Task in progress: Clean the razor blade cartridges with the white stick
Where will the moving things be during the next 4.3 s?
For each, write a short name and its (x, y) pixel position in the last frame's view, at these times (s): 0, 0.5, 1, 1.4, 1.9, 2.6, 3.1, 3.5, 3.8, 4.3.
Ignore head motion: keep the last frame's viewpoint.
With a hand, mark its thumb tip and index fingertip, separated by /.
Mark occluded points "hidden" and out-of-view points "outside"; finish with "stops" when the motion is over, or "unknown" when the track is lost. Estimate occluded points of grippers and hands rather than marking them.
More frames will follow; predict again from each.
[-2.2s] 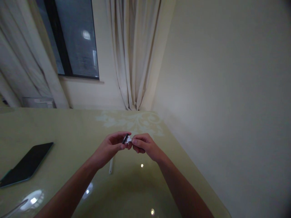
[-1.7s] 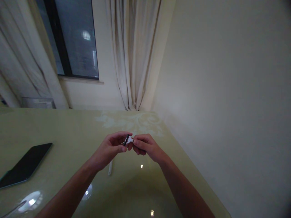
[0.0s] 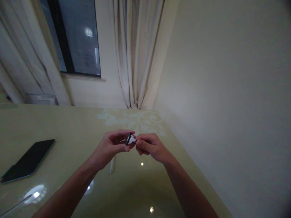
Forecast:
silver and black razor handle: (135, 140) (136, 141) (135, 142) (135, 142) (136, 140) (136, 135) (138, 135) stops
razor blade cartridge: (128, 139) (129, 140) (129, 141) (128, 141) (129, 139) (132, 135) stops
left hand: (132, 149)/(132, 133) (132, 150)/(133, 133) (132, 152)/(133, 134) (132, 151)/(133, 135) (132, 147)/(134, 133) (134, 139)/(133, 132) (135, 140)/(134, 129) (134, 141)/(134, 131) (134, 142)/(134, 129) (135, 139)/(133, 132)
right hand: (135, 141)/(135, 152) (136, 141)/(134, 151) (135, 142)/(138, 154) (134, 144)/(138, 154) (134, 143)/(134, 149) (136, 133)/(137, 144) (136, 134)/(136, 141) (135, 136)/(135, 142) stops

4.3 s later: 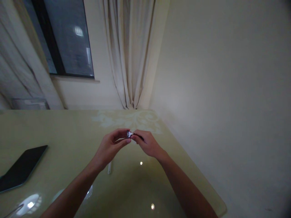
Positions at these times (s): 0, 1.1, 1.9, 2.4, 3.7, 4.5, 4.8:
silver and black razor handle: (136, 135) (160, 139) (159, 143) (159, 146) stops
razor blade cartridge: (128, 134) (153, 143) (153, 143) (153, 143) (129, 152) (130, 151) (129, 154)
white stick brush with a dark tip: (110, 168) (111, 151) (139, 140) (170, 137) (139, 149) (137, 152) (135, 151)
left hand: (131, 138)/(129, 131) (114, 157)/(108, 165) (140, 147)/(140, 152) (150, 146)/(147, 139) (129, 156)/(130, 148) (128, 157)/(130, 147) (129, 157)/(130, 152)
right hand: (131, 136)/(133, 141) (159, 139)/(159, 143) (154, 133)/(152, 141) (167, 127)/(164, 135) (130, 152)/(131, 154) (127, 155)/(130, 159) (128, 155)/(129, 161)

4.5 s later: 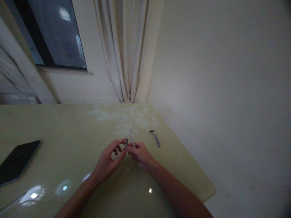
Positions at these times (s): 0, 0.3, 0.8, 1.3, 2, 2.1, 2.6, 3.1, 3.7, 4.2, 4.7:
razor blade cartridge: (127, 144) (126, 147) (124, 146) (122, 145) (122, 143) (122, 143) (120, 143) stops
white stick brush with a dark tip: (134, 144) (132, 143) (134, 140) (128, 152) (129, 149) (131, 148) (128, 148) (128, 148) (131, 147) (129, 150) (131, 147)
left hand: (125, 149)/(126, 140) (126, 149)/(127, 145) (125, 149)/(123, 142) (123, 147)/(120, 141) (124, 147)/(120, 140) (123, 146)/(120, 140) (122, 146)/(118, 139) (121, 146)/(118, 139) stops
right hand: (124, 148)/(127, 151) (125, 147)/(126, 153) (132, 139)/(127, 147) (126, 146)/(130, 155) (128, 144)/(131, 153) (128, 144)/(131, 153) (128, 144)/(132, 153) (128, 144)/(132, 154) (130, 144)/(135, 154) stops

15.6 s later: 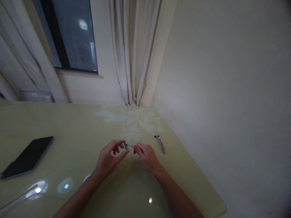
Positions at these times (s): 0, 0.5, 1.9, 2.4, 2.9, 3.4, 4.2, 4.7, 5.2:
white stick brush with a dark tip: (134, 147) (134, 149) (133, 149) (137, 145) (133, 148) (135, 147) (140, 144) stops
left hand: (127, 149)/(125, 142) (126, 148)/(124, 142) (127, 150)/(125, 142) (127, 148)/(124, 141) (127, 148)/(124, 140) (126, 147)/(123, 141) (130, 149)/(130, 143) stops
right hand: (135, 144)/(134, 155) (134, 147)/(133, 156) (133, 145)/(131, 153) (134, 143)/(132, 151) (133, 144)/(131, 152) (133, 145)/(131, 153) (129, 147)/(129, 150) stops

